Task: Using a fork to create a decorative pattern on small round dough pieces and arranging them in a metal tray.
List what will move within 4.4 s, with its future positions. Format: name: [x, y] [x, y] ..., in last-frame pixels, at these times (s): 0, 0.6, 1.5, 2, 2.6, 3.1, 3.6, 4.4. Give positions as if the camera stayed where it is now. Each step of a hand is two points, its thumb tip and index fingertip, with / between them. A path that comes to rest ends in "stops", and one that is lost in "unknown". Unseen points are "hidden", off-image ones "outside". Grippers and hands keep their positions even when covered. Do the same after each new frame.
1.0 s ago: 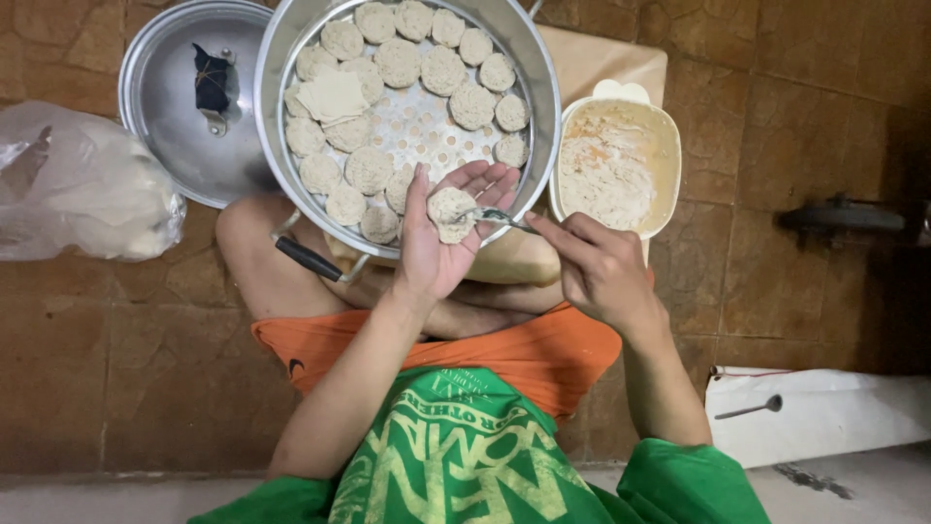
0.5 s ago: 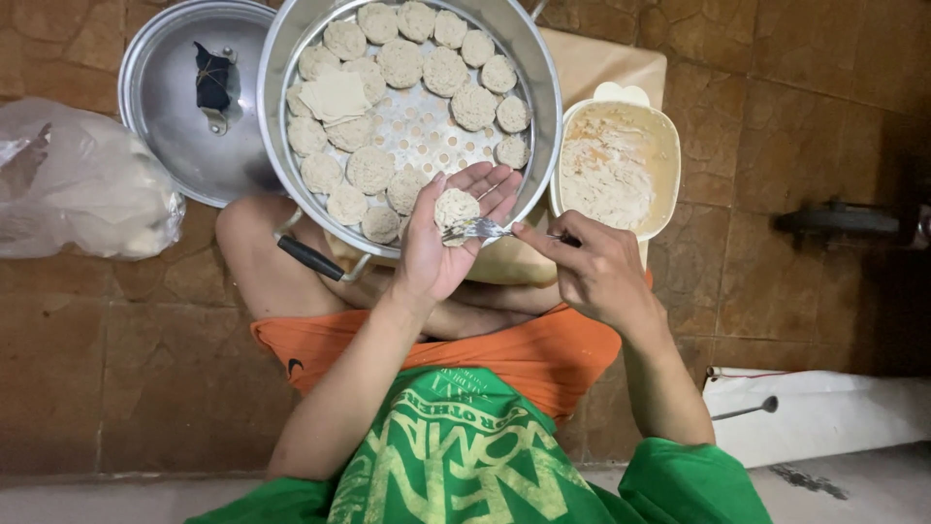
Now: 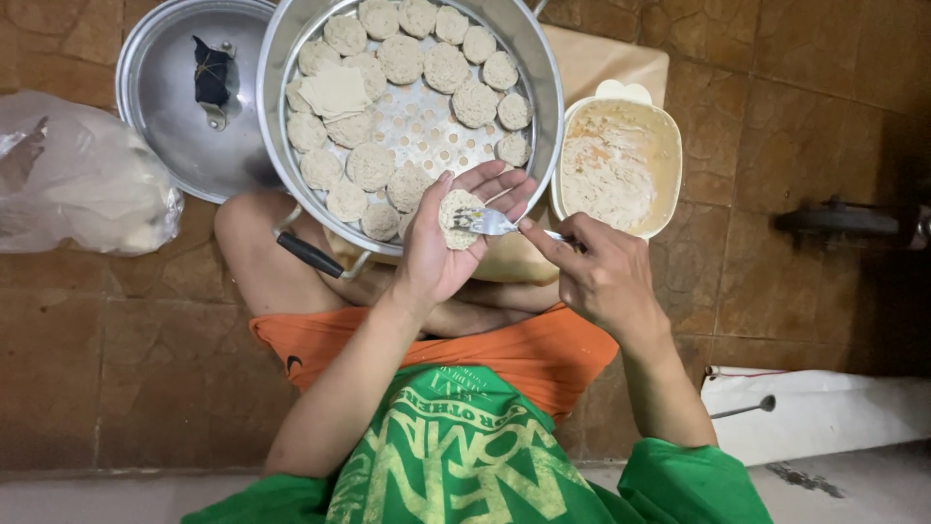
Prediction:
metal fork: [509, 227] [506, 233] [528, 230] [532, 231] [532, 232] [518, 246] [509, 241] [519, 230]
left hand: [449, 173]/[501, 164] [446, 172]/[500, 167] [444, 172]/[496, 167] [440, 170]/[489, 162] [445, 174]/[496, 166] [445, 170]/[500, 163] [450, 176]/[508, 176] [456, 178]/[514, 180]
right hand: [573, 243]/[525, 231] [567, 249]/[522, 238] [591, 242]/[547, 233] [597, 246]/[552, 233] [598, 246]/[549, 231] [582, 254]/[532, 245] [579, 247]/[521, 241] [586, 244]/[539, 234]

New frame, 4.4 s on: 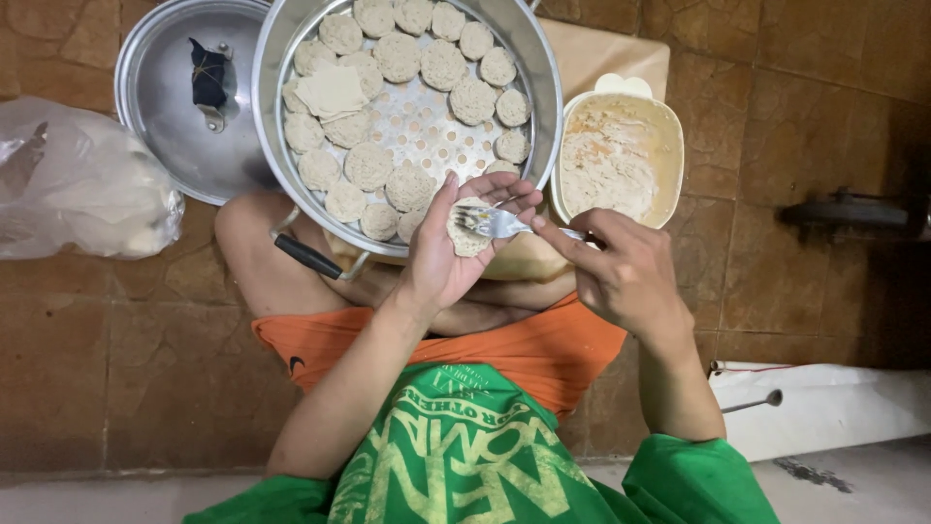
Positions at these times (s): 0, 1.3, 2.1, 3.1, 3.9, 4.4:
left hand: [454, 175]/[512, 176] [441, 174]/[497, 170] [446, 176]/[502, 173] [448, 178]/[509, 177] [447, 182]/[493, 160] [453, 187]/[494, 170]
right hand: [586, 241]/[538, 231] [579, 245]/[530, 242] [588, 253]/[541, 244] [579, 250]/[524, 240] [596, 254]/[550, 238] [609, 253]/[556, 237]

